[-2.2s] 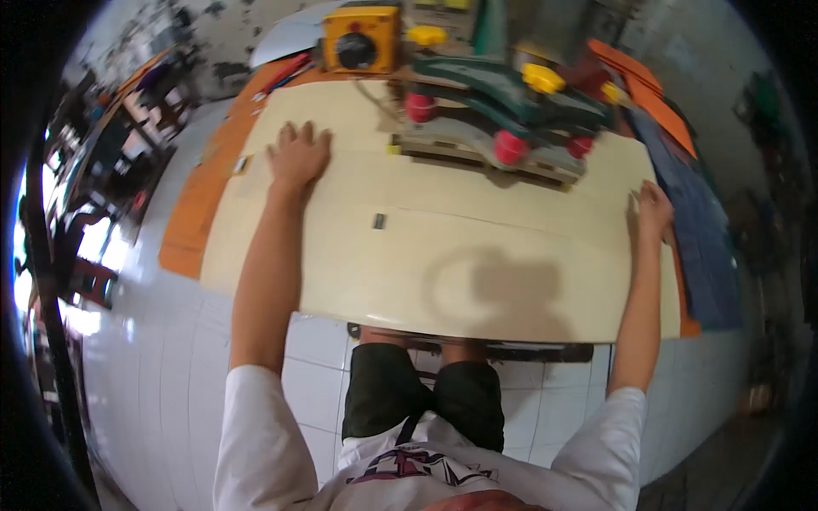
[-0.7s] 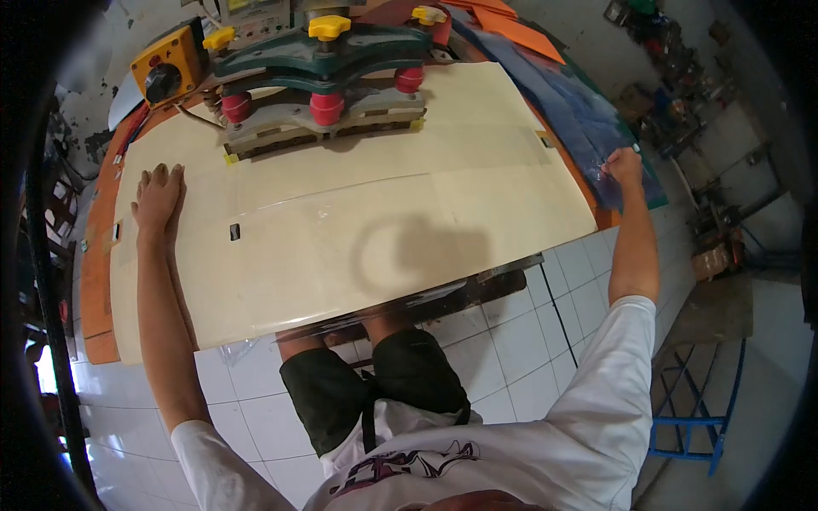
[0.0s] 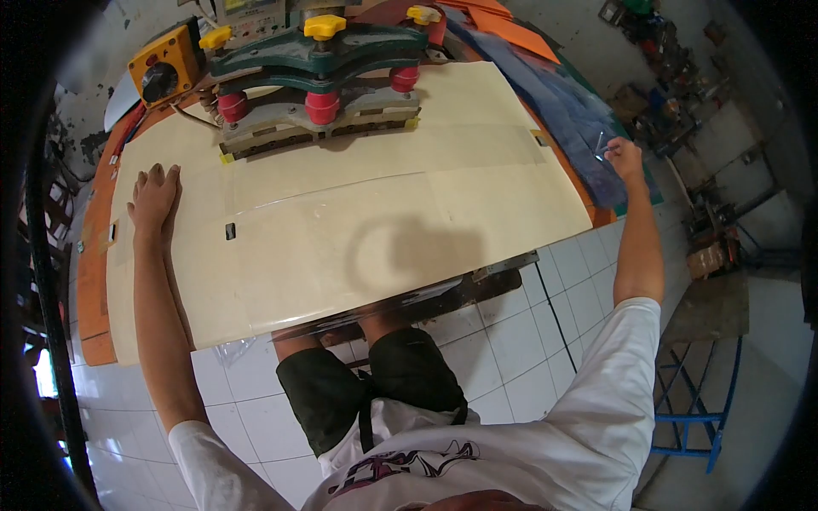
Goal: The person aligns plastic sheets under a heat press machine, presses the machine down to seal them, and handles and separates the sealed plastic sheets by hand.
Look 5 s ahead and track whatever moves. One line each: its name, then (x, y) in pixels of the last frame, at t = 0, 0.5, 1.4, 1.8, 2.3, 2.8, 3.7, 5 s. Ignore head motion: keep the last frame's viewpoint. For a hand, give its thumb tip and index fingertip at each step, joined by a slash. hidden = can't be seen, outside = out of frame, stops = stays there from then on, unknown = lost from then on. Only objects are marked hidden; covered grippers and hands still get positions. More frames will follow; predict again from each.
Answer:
long clear plastic strip: hidden hidden hidden (593, 141) (568, 114) (615, 112) (423, 247) (356, 364)
right hand: (609, 153)/(612, 143) (614, 176)/(607, 152) (618, 184)/(617, 182) (617, 169)/(615, 165) (608, 156)/(597, 156) unknown

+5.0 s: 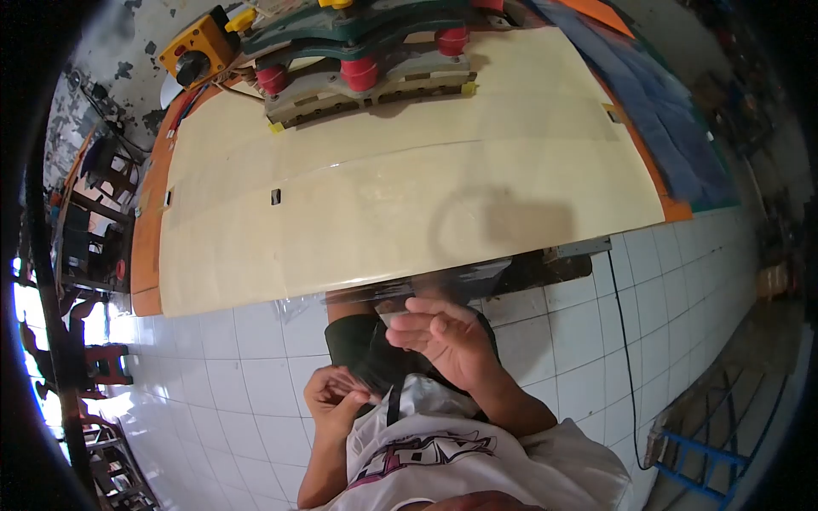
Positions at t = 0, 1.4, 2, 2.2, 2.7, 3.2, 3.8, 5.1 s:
long clear plastic strip: (381, 339) (383, 355) (377, 316) (367, 269) (380, 169) (361, 151) (341, 158) (345, 178)
left hand: (363, 394)/(344, 368) (259, 450)/(261, 446) (152, 371)/(154, 362) (145, 335)/(148, 327) (164, 210)/(165, 218) (169, 213)/(170, 219) (169, 214)/(166, 217) (140, 235)/(144, 231)
right hand: (442, 323)/(408, 301) (509, 240)/(492, 236) (657, 213)/(649, 214) (665, 199)/(657, 203) (613, 125)/(612, 127) (608, 122)/(609, 117) (609, 121)/(612, 118) (674, 155)/(668, 149)

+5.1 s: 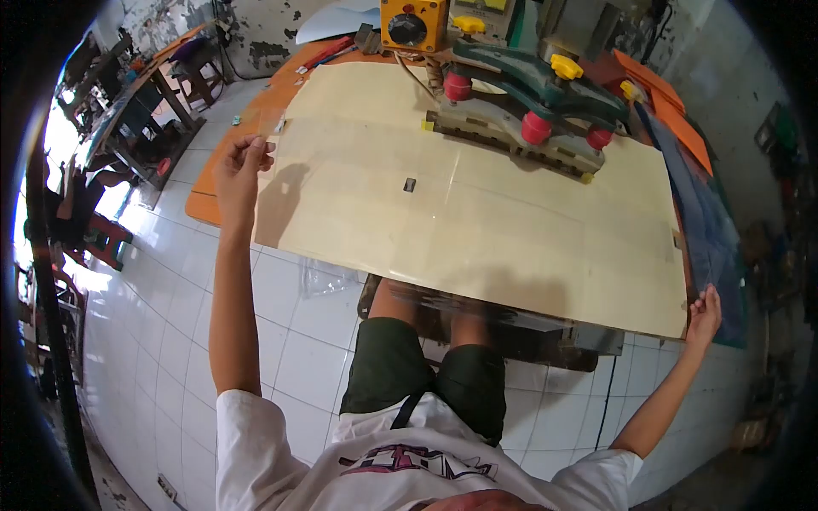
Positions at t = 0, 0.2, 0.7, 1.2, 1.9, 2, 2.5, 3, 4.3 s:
long clear plastic strip: (492, 204) (493, 221) (497, 261) (503, 252) (535, 285) (541, 280) stops
left hand: (258, 140)/(262, 140) (253, 149)/(255, 141) (258, 189)/(262, 175) (274, 200)/(278, 183) (384, 226)/(379, 189) (415, 250)/(408, 203) (483, 307)/(490, 266) (470, 290)/(487, 261) (471, 290)/(480, 260)
right hand: (711, 288)/(708, 283) (722, 311)/(719, 306) (727, 345)/(725, 340) (726, 357)/(724, 354) (734, 335)/(729, 323) (706, 336)/(693, 324) (525, 345)/(530, 318) (484, 340)/(486, 305) (474, 348)/(486, 307)

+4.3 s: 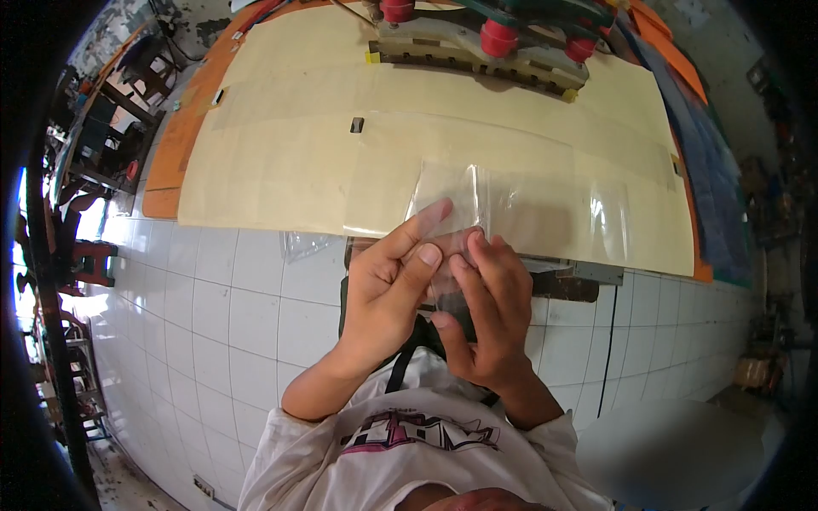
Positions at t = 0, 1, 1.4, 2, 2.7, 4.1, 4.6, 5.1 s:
long clear plastic strip: (524, 212) (529, 215) (531, 215) (535, 223) (589, 297) (675, 380) (600, 305) (727, 337)
left hand: (430, 243)/(442, 201) (436, 253)/(447, 209) (440, 253)/(448, 208) (502, 326)/(510, 266) (532, 379)/(550, 361) (666, 407)/(697, 373) (688, 162)/(682, 179) (646, 172)/(664, 213)
right hand: (447, 312)/(454, 260) (470, 323)/(469, 261) (459, 317)/(468, 264) (492, 317)/(517, 295) (625, 372)/(638, 361) (695, 398)/(712, 392) (561, 382)/(563, 370) unknown

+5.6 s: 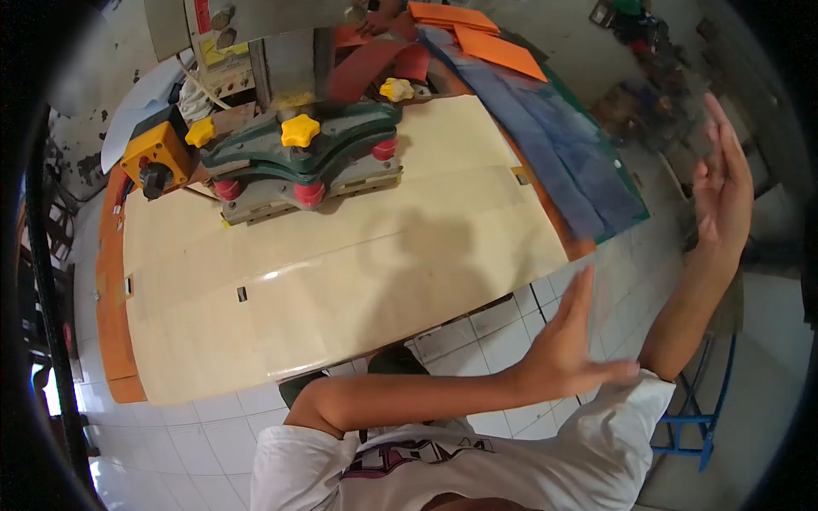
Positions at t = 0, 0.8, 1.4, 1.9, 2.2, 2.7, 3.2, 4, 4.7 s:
long clear plastic strip: (626, 243) (611, 134) (540, 98) (507, 101) hidden hidden hidden hidden hidden
left hand: (622, 374)/(595, 276) (631, 308)/(640, 269) (540, 112)/(525, 97) (518, 140)/(497, 139) (505, 177)/(498, 167) (506, 193)/(508, 181) (506, 209)/(511, 195) (503, 212)/(507, 200) (510, 213)/(509, 198)
right hand: (727, 124)/(709, 98) (651, 28)/(639, 14) (553, 7)/(556, 28) (543, 122)/(541, 125) (591, 146)/(595, 153) (559, 127)/(565, 122) (468, 76)/(483, 72) (482, 64)/(489, 53) (492, 51)/(489, 56)

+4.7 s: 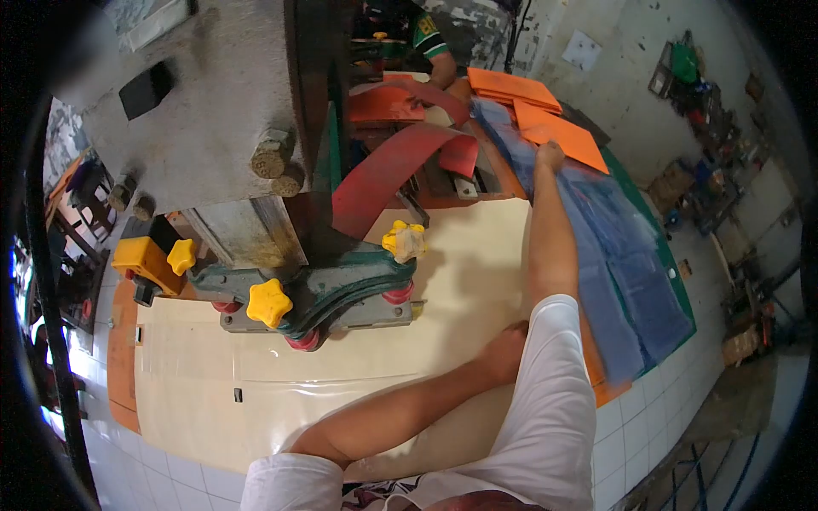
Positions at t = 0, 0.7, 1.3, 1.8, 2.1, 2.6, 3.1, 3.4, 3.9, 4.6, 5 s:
long clear plastic strip: hidden hidden hidden hidden hidden (630, 245) (630, 245) (629, 248) (620, 242) (623, 231) (677, 307)
right hand: (551, 140)/(548, 144) (534, 162)/(537, 152) (536, 200)/(528, 176) (587, 305)/(609, 284) (618, 284)/(615, 270) (653, 307)/(667, 305) (664, 334)/(673, 341) (669, 330)/(678, 335) (661, 328)/(675, 329) (698, 271)/(700, 274) (750, 285)/(743, 282)

